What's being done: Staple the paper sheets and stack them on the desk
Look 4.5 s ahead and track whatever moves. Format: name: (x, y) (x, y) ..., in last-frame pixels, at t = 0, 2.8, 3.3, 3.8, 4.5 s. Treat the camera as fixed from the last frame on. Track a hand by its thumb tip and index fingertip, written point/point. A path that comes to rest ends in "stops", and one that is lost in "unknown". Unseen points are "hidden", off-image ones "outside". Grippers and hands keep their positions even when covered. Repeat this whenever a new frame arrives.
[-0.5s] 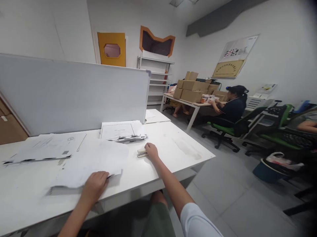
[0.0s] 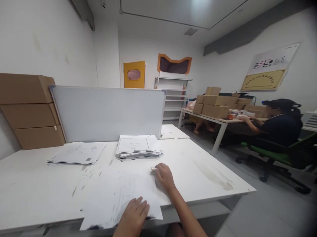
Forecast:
white sheets with faint print: (121, 194) (123, 192) (126, 188) (125, 195) (135, 203)
right hand: (157, 168)/(154, 169) (156, 174)/(152, 174) (152, 175)/(152, 177) (150, 180)/(147, 177) (155, 186)/(153, 183)

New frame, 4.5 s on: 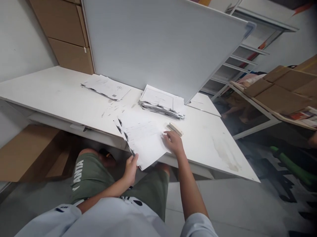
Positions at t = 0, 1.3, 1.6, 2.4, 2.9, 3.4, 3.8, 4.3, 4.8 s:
cream stapler: (174, 130) (174, 130) (174, 130) (174, 130) (174, 126) (167, 133) (165, 133) (164, 134) (167, 135)
white sheets with faint print: (144, 138) (144, 141) (143, 141) (140, 143) (133, 133) (130, 132) (134, 134) stops
left hand: (140, 154)/(140, 157) (139, 154)/(135, 143) (140, 154)/(133, 140) (139, 153)/(138, 149) (146, 147)/(142, 142) (147, 146)/(143, 142) (150, 151)/(148, 151) (147, 152)/(146, 158) (131, 164)/(129, 155)
right hand: (164, 135)/(162, 133) (162, 140)/(158, 132) (161, 142)/(158, 132) (173, 144)/(170, 137) (173, 130)/(174, 123) (171, 135)/(167, 130) (168, 137)/(164, 130) (167, 138)/(162, 130) (169, 126)/(169, 120)

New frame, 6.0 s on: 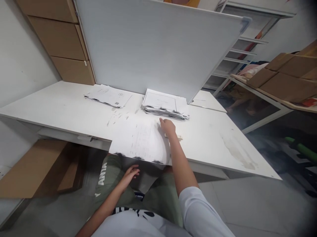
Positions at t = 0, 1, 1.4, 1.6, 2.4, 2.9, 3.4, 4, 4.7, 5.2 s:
cream stapler: (174, 137) (174, 137) (174, 137) (174, 137) (169, 134) (169, 134) (169, 133) (169, 135) stops
white sheets with faint print: (140, 140) (140, 139) (140, 139) (139, 134) (132, 98) (127, 77) (171, 98) (169, 101) stops
white sheets with round logo and QR code: (109, 96) (109, 96) (109, 96) (109, 96) (109, 96) (109, 96) (109, 96) (109, 93) (116, 97) (116, 99)
left hand: (139, 169)/(139, 166) (141, 171)/(140, 169) (132, 149)/(132, 152) (130, 137)/(128, 138) unknown
right hand: (161, 118)/(161, 125) (162, 118)/(162, 127) (163, 117)/(162, 125) (170, 115)/(166, 122) (175, 128)/(172, 132) (175, 128)/(172, 131) (175, 126)/(172, 132) (175, 129)/(173, 135) stops

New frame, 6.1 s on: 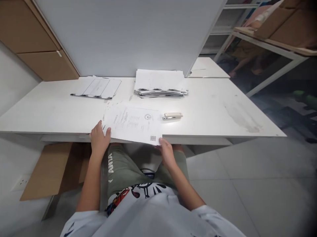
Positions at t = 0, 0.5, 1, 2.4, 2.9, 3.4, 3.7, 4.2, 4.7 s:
cream stapler: (172, 117) (172, 117) (172, 117) (165, 117) (165, 116) (166, 113) (164, 113) (167, 117) (166, 118)
white sheets with round logo and QR code: (133, 124) (135, 128) (136, 128) (139, 126) (113, 119) (173, 57) (162, 72) (161, 80) (161, 80)
white sheets with black rectangular border: (96, 87) (96, 87) (96, 87) (96, 87) (96, 87) (96, 87) (96, 87) (96, 85) (83, 93)
left hand: (109, 128)/(103, 121) (116, 148)/(108, 145) (147, 135)/(146, 135) (153, 137)/(155, 139) (129, 123)/(128, 123) (165, 69)/(167, 70) (172, 74)/(171, 82) (121, 93)/(118, 91) (91, 99)/(90, 98)
right hand: (160, 138)/(156, 140) (161, 139)/(159, 142) (169, 134)/(165, 140) (172, 122)/(163, 118) (169, 115)/(163, 113) (174, 104)/(168, 105) (165, 105)/(161, 110) (171, 106)/(166, 111) (173, 105)/(167, 112)

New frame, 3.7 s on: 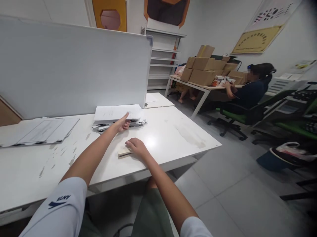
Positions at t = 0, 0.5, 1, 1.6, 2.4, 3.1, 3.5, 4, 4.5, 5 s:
white sheets with round logo and QR code: (118, 113) (112, 123) stops
white sheets with black rectangular border: (40, 130) (38, 136) (19, 147) (23, 144) (26, 143) (75, 174) (91, 168) (92, 166) (95, 168) (93, 172)
left hand: (129, 113)/(130, 119) (78, 137)/(76, 134) (32, 151)/(34, 150) (57, 144)/(52, 144) (50, 140)/(46, 141) (114, 190)/(116, 176) (116, 206)/(126, 190) (96, 192)/(115, 181) (114, 189)/(124, 183) (114, 190)/(124, 176)
right hand: (126, 142)/(125, 147) (132, 143)/(130, 148) (133, 141)/(130, 149) (136, 140)/(131, 150) (138, 135)/(130, 146) (138, 136)/(131, 146) (136, 138)/(131, 146) (129, 146)/(124, 151) (129, 146)/(126, 144) (130, 150)/(128, 148)

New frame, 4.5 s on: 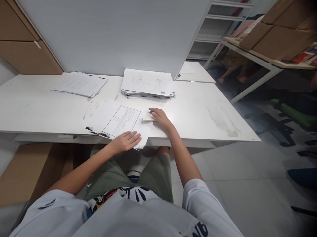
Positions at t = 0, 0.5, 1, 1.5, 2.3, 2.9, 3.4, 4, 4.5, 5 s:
white sheets with black rectangular border: (121, 122) (119, 124) (118, 125) (121, 125) (135, 82) (138, 85) stops
white sheets with dense text: (79, 84) (79, 84) (79, 84) (79, 84) (79, 84) (71, 91) (71, 93) (71, 90) (71, 91) (86, 120)
left hand: (133, 141)/(141, 140) (133, 142)/(142, 135) (133, 143)/(142, 134) (133, 144)/(142, 135) (146, 88)/(152, 83) (97, 93)/(88, 88) (94, 99)/(88, 96) (85, 97)/(83, 98) (87, 97)/(85, 98) (115, 124)/(114, 128)
right hand: (151, 112)/(147, 110) (151, 115)/(149, 113) (152, 115)/(155, 118) stops

